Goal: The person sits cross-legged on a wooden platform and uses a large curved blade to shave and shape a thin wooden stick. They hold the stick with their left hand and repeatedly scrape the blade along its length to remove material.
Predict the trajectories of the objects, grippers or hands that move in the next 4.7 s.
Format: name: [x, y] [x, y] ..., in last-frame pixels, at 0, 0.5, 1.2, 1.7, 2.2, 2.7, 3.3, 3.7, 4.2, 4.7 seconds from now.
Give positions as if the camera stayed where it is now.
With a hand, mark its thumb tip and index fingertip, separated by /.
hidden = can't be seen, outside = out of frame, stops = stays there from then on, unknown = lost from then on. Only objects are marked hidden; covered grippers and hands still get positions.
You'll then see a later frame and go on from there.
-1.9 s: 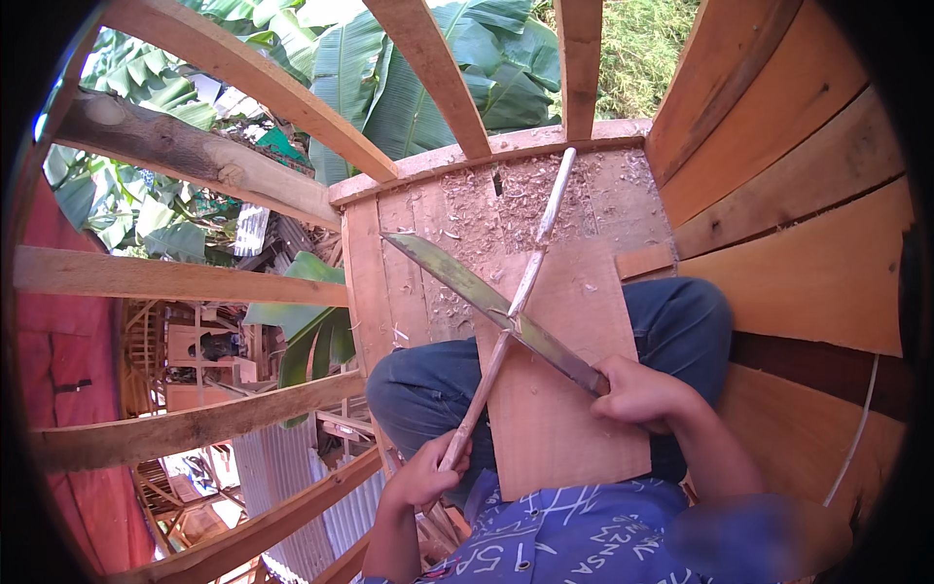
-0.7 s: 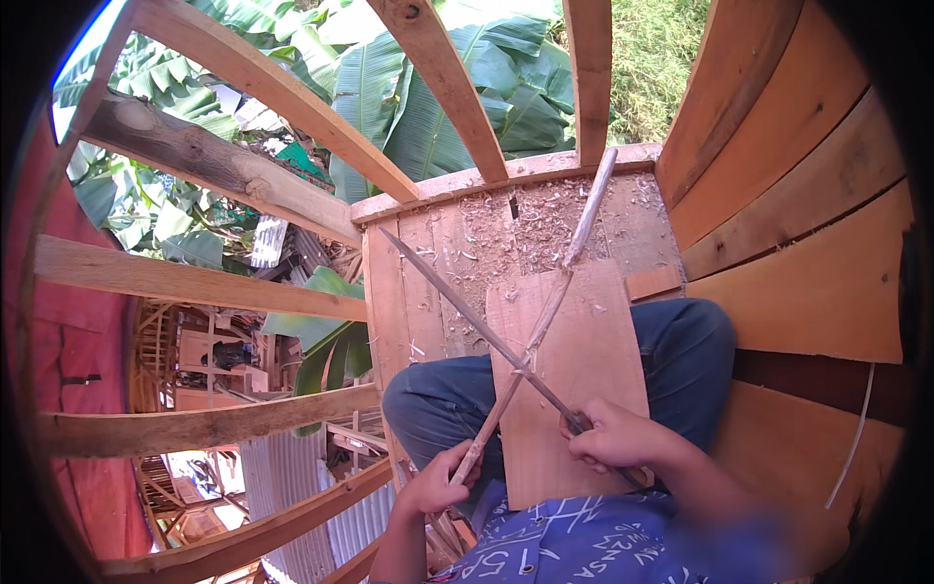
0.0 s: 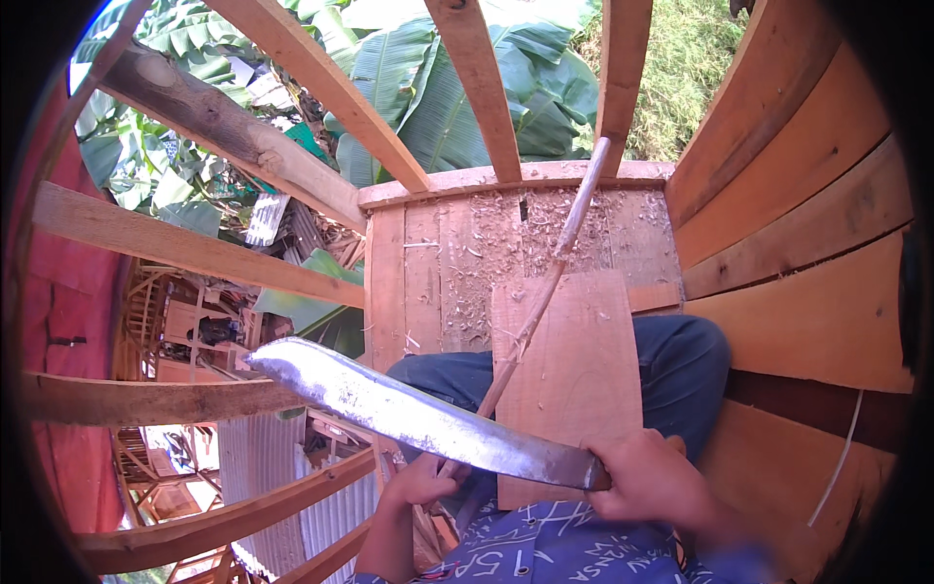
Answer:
large steel machete: [445, 431] [501, 351] [515, 339] [520, 336] [511, 334] [494, 335] [495, 342] [479, 346] [474, 382] [525, 311]
carved wooden stick: [537, 312] [538, 306] [536, 313] [533, 312] [526, 312] [513, 307] [518, 306] [527, 307] [520, 359] [521, 357]
left hand: [455, 485]/[462, 471] [456, 487]/[468, 465] [454, 485]/[470, 462] [457, 486]/[470, 462] [460, 486]/[468, 463] [458, 489]/[466, 462] [459, 484]/[469, 461] [462, 500]/[468, 473] [449, 513]/[462, 499] [449, 505]/[472, 499]
right hand: [596, 487]/[586, 462] [614, 431]/[613, 407] [625, 416]/[627, 391] [646, 379]/[651, 362] [627, 394]/[637, 382] [597, 419]/[601, 412] [592, 401]/[614, 399] [582, 431]/[602, 424] [589, 391]/[597, 387] [630, 334]/[639, 330]

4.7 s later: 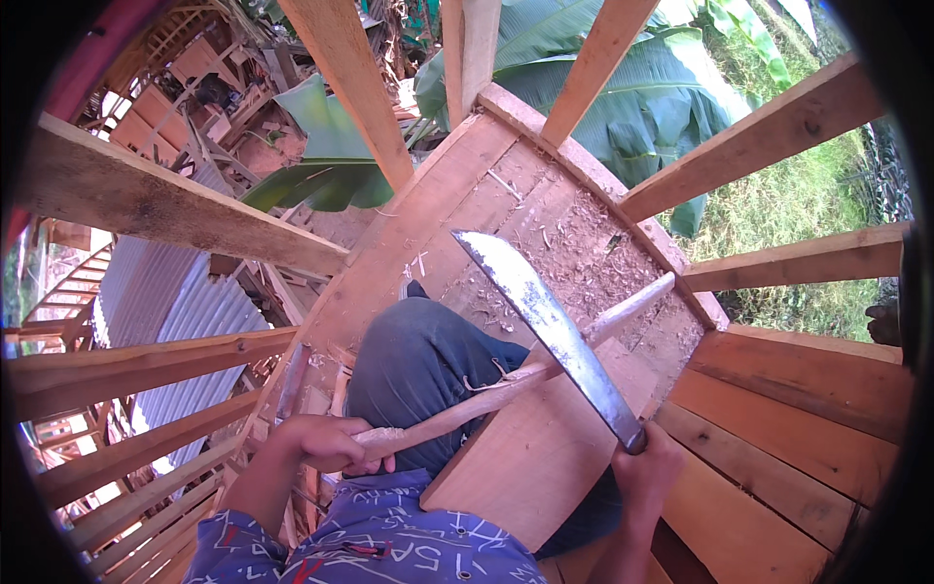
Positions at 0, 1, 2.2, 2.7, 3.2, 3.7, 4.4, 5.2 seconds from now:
large steel machete: [562, 339] [569, 338] [563, 346] [566, 339] [490, 376] [527, 337] [520, 348] [520, 358]
carved wooden stick: [528, 377] [540, 388] [529, 377] [522, 375] [524, 361] [509, 361] [518, 368] [525, 387]
left hand: [366, 470]/[387, 472] [377, 476]/[396, 470] [361, 476]/[390, 464] [359, 479]/[390, 464] [359, 477]/[389, 461] [363, 479]/[393, 462] [379, 485]/[386, 463] [394, 489]/[391, 459]
right hand: [630, 436]/[638, 439] [632, 437]/[643, 433] [617, 461]/[629, 456] [627, 443]/[638, 430] [593, 445]/[605, 439] [602, 437]/[611, 431] [610, 438]/[620, 436] [617, 442]/[624, 435]

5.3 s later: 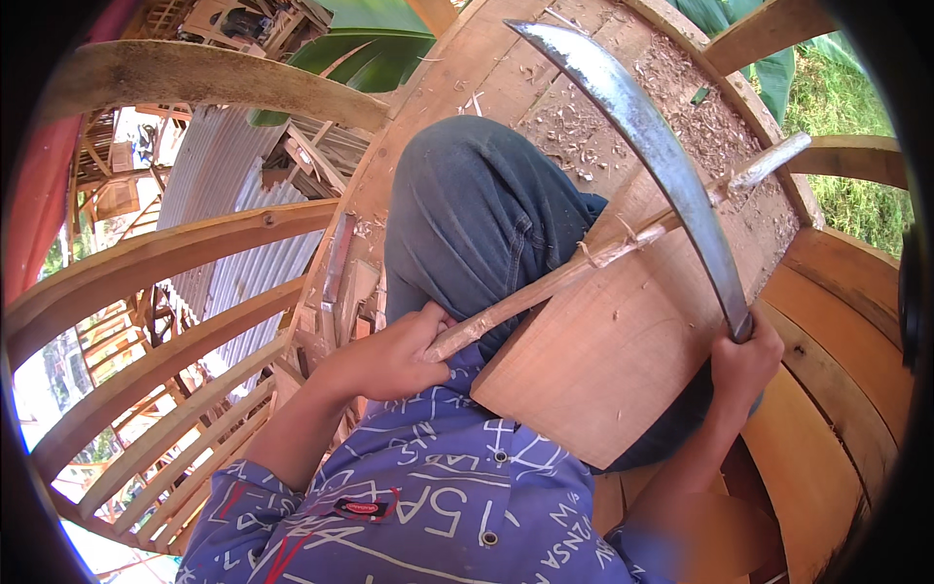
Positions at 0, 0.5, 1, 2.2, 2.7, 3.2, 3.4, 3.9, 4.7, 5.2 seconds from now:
large steel machete: [671, 168] [688, 180] [668, 190] [657, 202] [621, 199] [578, 209] [703, 181] [575, 245] [621, 181] [588, 231]
carved wooden stick: [628, 244] [630, 232] [626, 237] [634, 258] [627, 251] [627, 237] [633, 240] [625, 229] [632, 215] [599, 194]
left hand: [442, 375]/[445, 334] [437, 375]/[441, 337] [446, 376]/[441, 335] [448, 363]/[429, 313] [449, 359]/[428, 310] [450, 355]/[429, 306] [449, 356]/[430, 306] [439, 352]/[429, 304] [464, 344]/[430, 300] [442, 339]/[416, 297]
right hand: [728, 335]/[735, 324] [736, 338]/[743, 322] [731, 349]/[738, 334] [729, 343]/[740, 344] [706, 333]/[716, 328] [711, 326]/[721, 325] [749, 321]/[756, 325] [707, 318]/[725, 319] [750, 255]/[760, 269] [706, 266]/[720, 271]

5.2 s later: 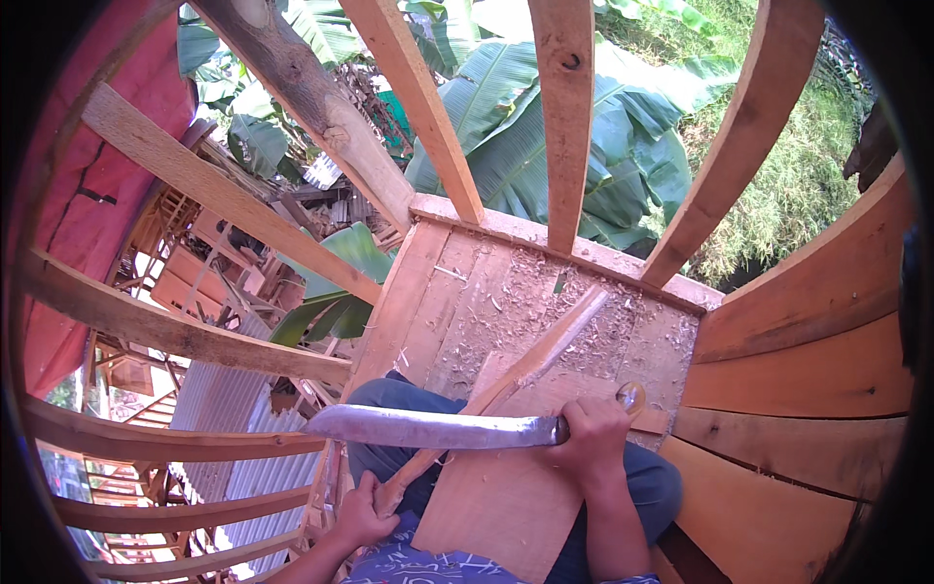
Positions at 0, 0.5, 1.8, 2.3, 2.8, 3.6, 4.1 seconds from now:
large steel machete: [455, 431] [482, 406] [488, 367] [472, 377] [472, 393] [470, 400] [480, 417]
carved wooden stick: [493, 397] [489, 383] [481, 377] [467, 369] [475, 371] [470, 369] [479, 374]
right hand: [560, 422]/[574, 420] [596, 409]/[604, 409] [597, 406]/[602, 407] [582, 407]/[588, 412] [586, 409]/[590, 407] [583, 425]/[589, 418] [585, 461]/[593, 455]

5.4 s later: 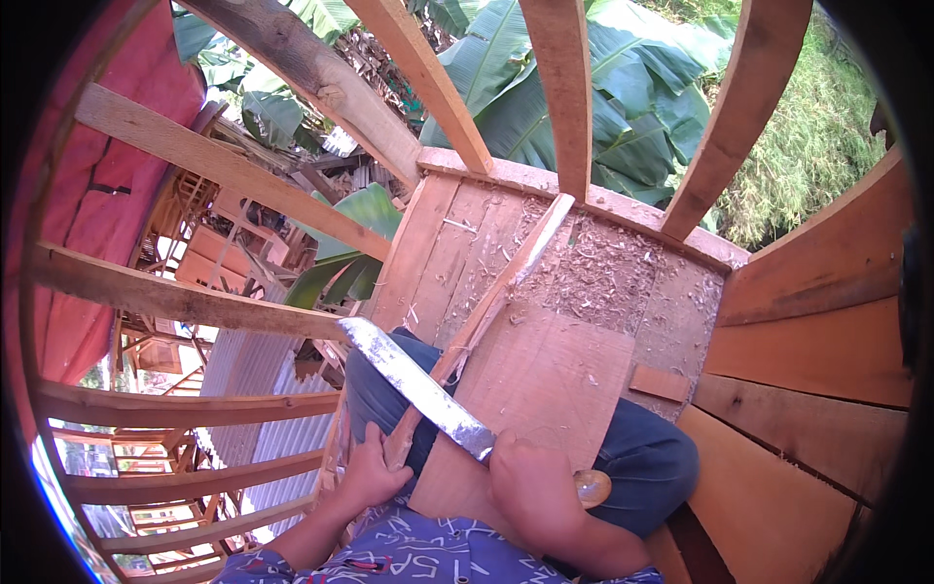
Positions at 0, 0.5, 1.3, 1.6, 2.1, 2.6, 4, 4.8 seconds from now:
large steel machete: [423, 391] [431, 346] [437, 345] [494, 313] [477, 315] [450, 377] [492, 307] [496, 311]
carved wooden stick: [479, 324] [488, 326] [492, 328] [495, 334] [482, 329] [498, 330] [480, 325] [479, 328]
left hand: [407, 469]/[381, 443] [394, 476]/[384, 446] stops
right hand: [501, 470]/[512, 464] [541, 431]/[551, 414] [559, 416]/[569, 398] [591, 402]/[605, 394] [583, 405]/[594, 396] [578, 412]/[583, 397] [607, 364]/[610, 367] [614, 360]/[614, 359]

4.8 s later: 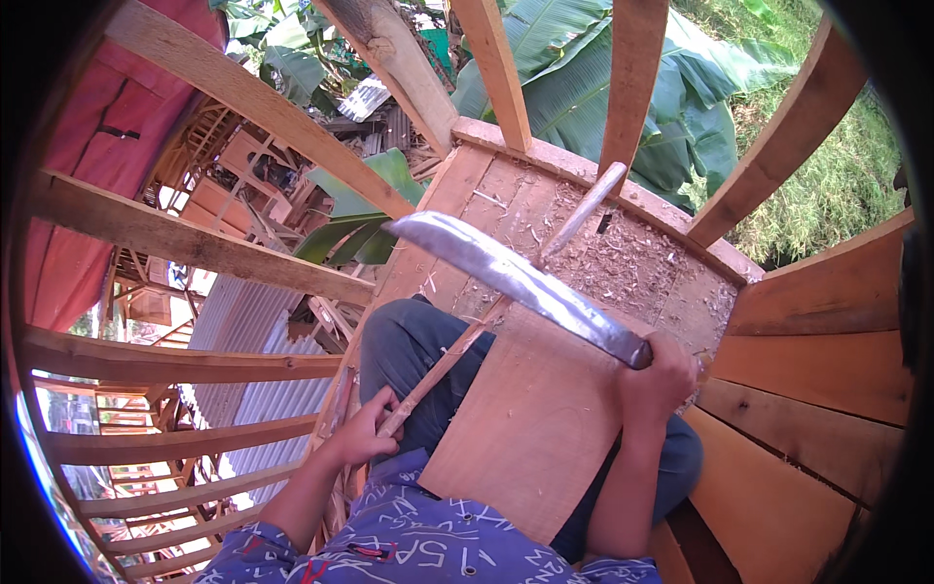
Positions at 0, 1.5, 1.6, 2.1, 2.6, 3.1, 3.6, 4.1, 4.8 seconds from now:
large steel machete: [528, 288] [496, 312] [495, 312] [508, 308] [530, 322] [527, 316] [499, 350] [552, 314] [541, 315]
carved wooden stick: [502, 304] [479, 290] [478, 291] [498, 307] [516, 323] [523, 324] [518, 318] stops
right hand: [638, 350]/[638, 349] [607, 379]/[610, 369] [605, 384]/[607, 374] [606, 402]/[615, 395] [572, 468]/[583, 464] [541, 489]/[548, 482] [583, 465]/[587, 458] [610, 445]/[616, 434] [583, 466]/[588, 458]

